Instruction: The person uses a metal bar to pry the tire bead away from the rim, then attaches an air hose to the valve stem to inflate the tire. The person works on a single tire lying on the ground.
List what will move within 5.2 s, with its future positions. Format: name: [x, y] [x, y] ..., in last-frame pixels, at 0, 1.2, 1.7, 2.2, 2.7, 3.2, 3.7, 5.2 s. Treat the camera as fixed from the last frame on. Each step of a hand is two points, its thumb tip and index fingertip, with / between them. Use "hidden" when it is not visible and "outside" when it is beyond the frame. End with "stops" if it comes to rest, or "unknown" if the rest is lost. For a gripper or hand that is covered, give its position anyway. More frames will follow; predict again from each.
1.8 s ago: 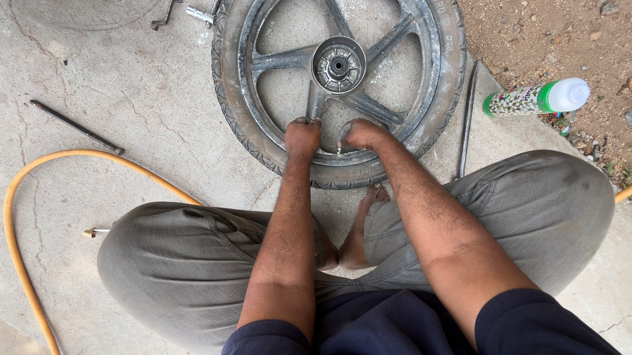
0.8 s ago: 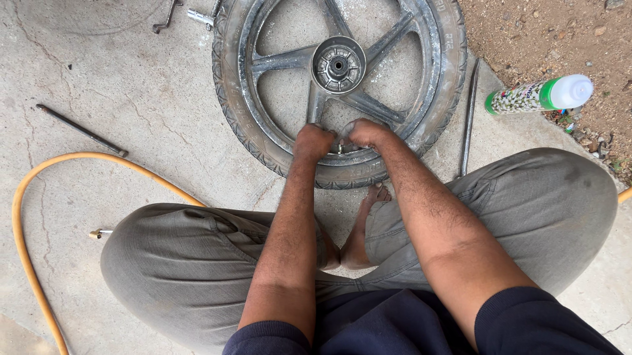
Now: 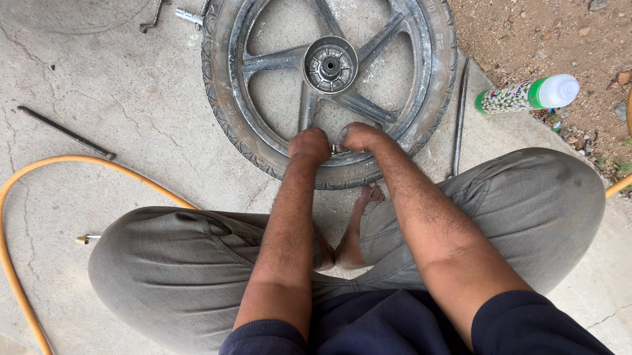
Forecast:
left hand: [323, 145]/[319, 142] [322, 144]/[320, 145] [323, 145]/[322, 144] [322, 143]/[318, 143] [322, 144]/[317, 144] [324, 147]/[320, 144] [322, 145]/[321, 143] [299, 122]/[311, 118]
right hand: [339, 151]/[342, 146] [340, 128]/[334, 152] [346, 126]/[338, 146] [342, 126]/[341, 145] [344, 134]/[338, 149] [340, 130]/[339, 147] [345, 130]/[338, 149] [328, 139]/[332, 139]

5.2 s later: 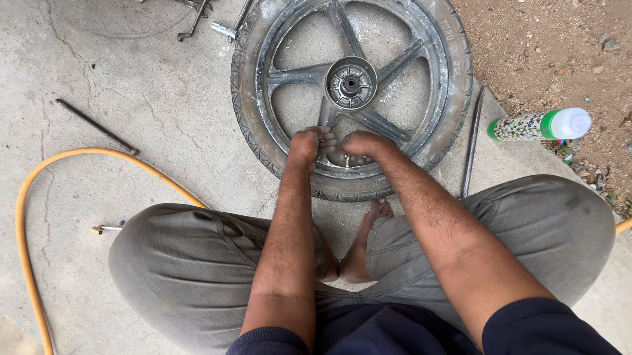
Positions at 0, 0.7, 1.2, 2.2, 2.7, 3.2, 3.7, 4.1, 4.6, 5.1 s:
left hand: [317, 133]/[329, 130] [328, 134]/[327, 138] [346, 149]/[334, 147] [340, 151]/[342, 150] [343, 145]/[343, 150] [338, 139]/[339, 151] [338, 145]/[341, 152] [339, 147]/[342, 152] [344, 151]/[344, 153] [343, 156]/[337, 151]
right hand: [343, 151]/[347, 151] [343, 153]/[344, 158] [352, 138]/[355, 135] [355, 141]/[352, 139] [353, 131]/[352, 132] [345, 140]/[347, 139] stops

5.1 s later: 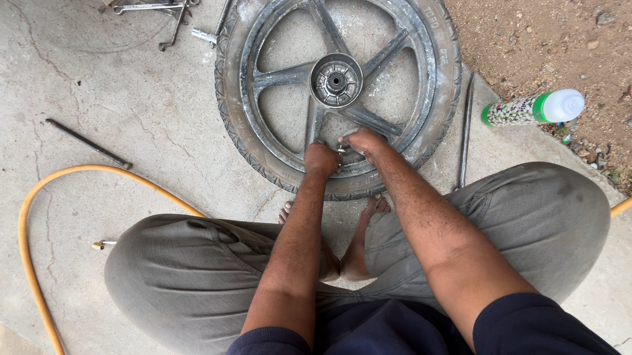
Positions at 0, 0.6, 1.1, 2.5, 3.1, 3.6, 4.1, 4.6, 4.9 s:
yellow air hose with inflator nozzle: [77, 168] [77, 168] [77, 168] [77, 168] [77, 168] [77, 168] [63, 165] [58, 188] [51, 185]
small metal valve tool: [341, 150] [340, 150] [342, 149] [340, 148] [338, 147] [331, 147] [331, 135] [323, 133] hidden
left hand: [335, 157]/[329, 153] [333, 155]/[333, 155] [334, 154]/[334, 154] [336, 149]/[328, 145] [337, 149]/[326, 144] [224, 172]/[202, 180] [225, 203]/[214, 211] [207, 222]/[202, 220] [175, 180]/[182, 165]
right hand: [338, 141]/[340, 142] [337, 143]/[342, 143] [335, 143]/[341, 142] [335, 146]/[339, 143] [333, 146]/[340, 144] [322, 134]/[325, 137] [327, 125]/[330, 127] [309, 116]/[306, 119] [268, 139]/[266, 126]

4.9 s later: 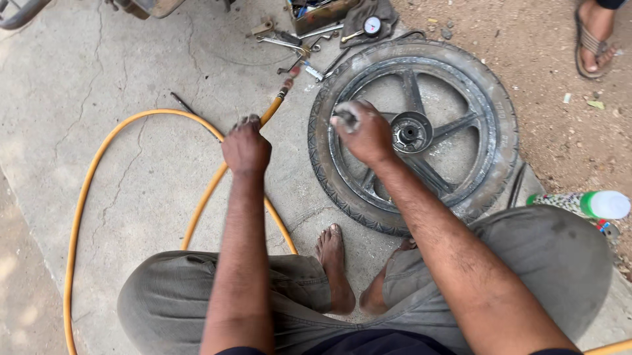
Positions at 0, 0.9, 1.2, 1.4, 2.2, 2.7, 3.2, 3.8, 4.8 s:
yellow air hose with inflator nozzle: [148, 112] [222, 53] [226, 51] [226, 49] [217, 43] [215, 47] [221, 50] stops
left hand: [249, 133]/[258, 126] [382, 219]/[383, 183] [380, 235]/[392, 181] [380, 234]/[392, 179] [379, 232]/[392, 182] [378, 232]/[391, 183] [375, 232]/[388, 183] stops
right hand: [336, 123]/[338, 114] [473, 106]/[463, 123] [467, 101]/[457, 117] [458, 100]/[452, 118] [441, 106]/[442, 118] [439, 109]/[447, 119] [438, 111]/[443, 120] stops

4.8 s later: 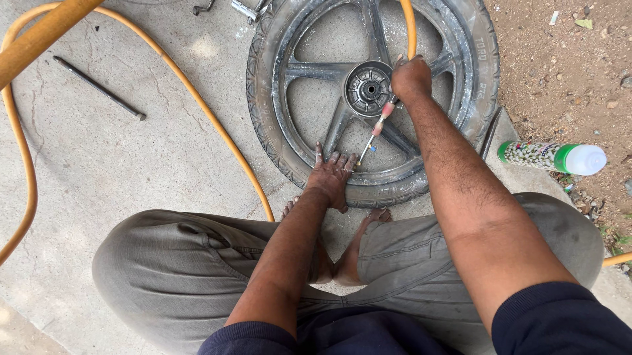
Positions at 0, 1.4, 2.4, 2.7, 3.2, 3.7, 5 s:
yellow air hose with inflator nozzle: [107, 12] [126, 22] [81, 8] [79, 8] [138, 29] [142, 32] [150, 39]

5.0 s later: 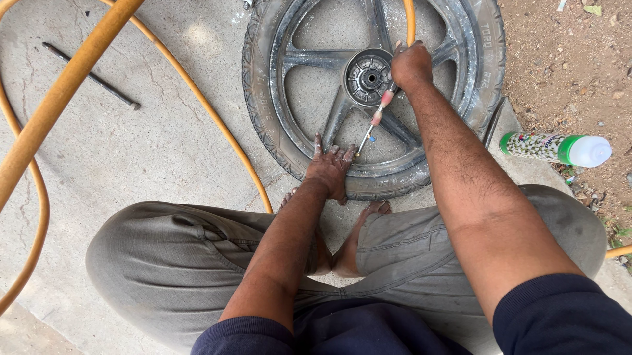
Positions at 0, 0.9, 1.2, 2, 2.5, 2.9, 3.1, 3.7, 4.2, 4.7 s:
yellow air hose with inflator nozzle: [138, 24] [139, 22] [132, 4] outside stops
dial tire pressure gauge: hidden hidden hidden outside outside outside outside [403, 127] [399, 135] [401, 137]
left hand: [341, 207]/[353, 147] [342, 205]/[354, 145] [345, 208]/[354, 144] [297, 101]/[258, 75] [280, 101]/[242, 87] [280, 101]/[243, 88] [282, 100]/[244, 85] [376, 188]/[372, 129] [368, 202]/[361, 148] [361, 207]/[362, 146]
right hand: [401, 44]/[409, 52] [402, 39]/[408, 47] [386, 12]/[393, 16] [305, 66]/[310, 47] outside outside outside [390, 127]/[414, 127] [385, 128]/[411, 127] [396, 153]/[400, 127]

